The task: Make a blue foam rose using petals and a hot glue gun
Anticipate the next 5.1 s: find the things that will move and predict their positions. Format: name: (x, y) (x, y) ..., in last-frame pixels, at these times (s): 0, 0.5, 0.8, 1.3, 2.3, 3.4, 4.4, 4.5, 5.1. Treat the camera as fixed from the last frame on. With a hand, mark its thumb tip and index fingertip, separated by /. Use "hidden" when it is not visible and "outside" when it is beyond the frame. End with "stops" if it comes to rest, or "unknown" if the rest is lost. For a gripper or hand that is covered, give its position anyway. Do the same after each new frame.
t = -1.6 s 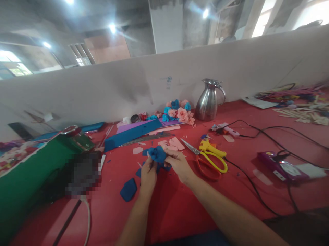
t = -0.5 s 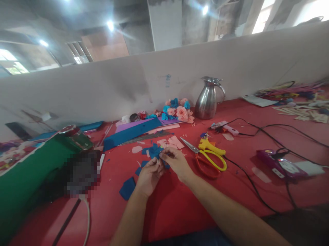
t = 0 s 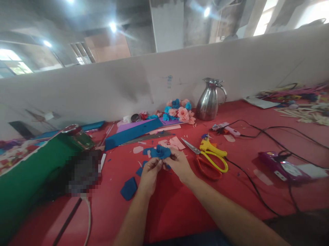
left hand: (164, 160)/(164, 167) (164, 161)/(164, 163) (165, 162)/(165, 161) (165, 163)/(166, 163) (161, 159)/(163, 157) (160, 162)/(161, 161) (158, 160)/(159, 161) (158, 159)/(159, 160) (156, 160)/(162, 158)
right hand: (162, 157)/(164, 159) (160, 159)/(159, 161) (158, 160)/(160, 162) (158, 160)/(160, 162) (160, 159)/(158, 159) (158, 162)/(162, 164) (162, 161)/(157, 160) (164, 161)/(157, 158) (164, 157)/(162, 156)

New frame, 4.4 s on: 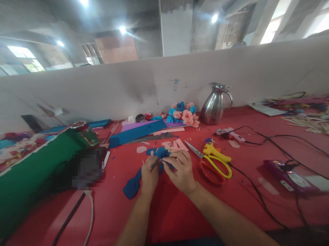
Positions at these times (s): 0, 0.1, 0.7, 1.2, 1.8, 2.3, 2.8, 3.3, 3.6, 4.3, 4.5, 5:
right hand: (167, 162)/(162, 160) (168, 162)/(162, 158) (168, 158)/(166, 157) (168, 158)/(165, 156) (168, 157)/(167, 157) (163, 161)/(164, 157) (162, 164)/(159, 160) (163, 163)/(159, 161) (163, 164)/(160, 164) (162, 165)/(160, 163) (163, 165)/(159, 163) (170, 159)/(168, 154)

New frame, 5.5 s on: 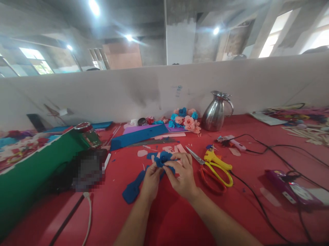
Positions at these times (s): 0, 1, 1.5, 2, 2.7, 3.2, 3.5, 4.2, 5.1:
blue foam rose: (163, 159) (159, 156) (159, 154) (159, 152) (160, 153) (165, 155) (164, 155) (163, 154) (166, 155)
yellow hot glue gun: (217, 159) (217, 159) (217, 159) (204, 163) (184, 170) (183, 169) (184, 169) (184, 170) (183, 172)
left hand: (167, 166)/(168, 160) (161, 162)/(160, 164) (162, 162)/(160, 162) (162, 160)/(159, 159) (161, 161)/(160, 160) (164, 163)/(165, 161) (164, 163)/(164, 162) (162, 162)/(162, 161) (165, 164)/(164, 162)
right hand: (167, 166)/(164, 164) (170, 163)/(168, 164) (171, 160)/(168, 161) unknown

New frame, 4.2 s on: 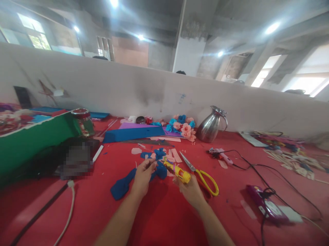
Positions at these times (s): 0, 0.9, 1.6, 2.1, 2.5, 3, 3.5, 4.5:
blue foam rose: (159, 154) (162, 156) (162, 156) (157, 153) (139, 147) (142, 148) (149, 151) (162, 156)
yellow hot glue gun: (179, 172) (178, 175) (178, 175) (193, 169) (210, 165) (213, 171) stops
blue foam petal: hidden hidden hidden hidden (162, 171) (155, 170) (156, 165) (165, 164)
left hand: (158, 162)/(157, 162) (161, 164)/(159, 163) (161, 164)/(159, 163) (157, 161)/(155, 161) (143, 156)/(139, 155) (144, 157)/(141, 156) (151, 158)/(148, 157) (160, 164)/(158, 164)
right hand: (173, 177)/(173, 178) (171, 178)/(174, 181) (172, 177)/(174, 181) (186, 171)/(187, 173) (211, 168)/(212, 164) (152, 178)/(154, 176) (163, 164)/(161, 163) (167, 161)/(163, 160)

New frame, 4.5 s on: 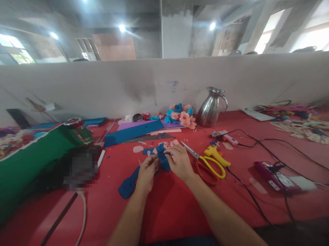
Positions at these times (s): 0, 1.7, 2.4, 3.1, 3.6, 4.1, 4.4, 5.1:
blue foam rose: (161, 150) (152, 155) (156, 156) (159, 150) (159, 150) (145, 146) (129, 149) (150, 152)
blue foam petal: (164, 159) (159, 160) (163, 160) (162, 156) (162, 156) (163, 153) (165, 151) (162, 161)
left hand: (161, 159)/(159, 158) (156, 160)/(151, 159) (159, 160)/(156, 158) (161, 158)/(158, 157) (159, 157)/(156, 157) (149, 154)/(147, 156) (141, 155)/(138, 158) (160, 157)/(158, 160)
right hand: (167, 155)/(163, 155) (169, 161)/(167, 165) (161, 162)/(161, 163) (162, 156)/(164, 157) (164, 155)/(165, 157) (166, 156)/(169, 155) (168, 152)/(168, 152) (164, 159)/(158, 159)

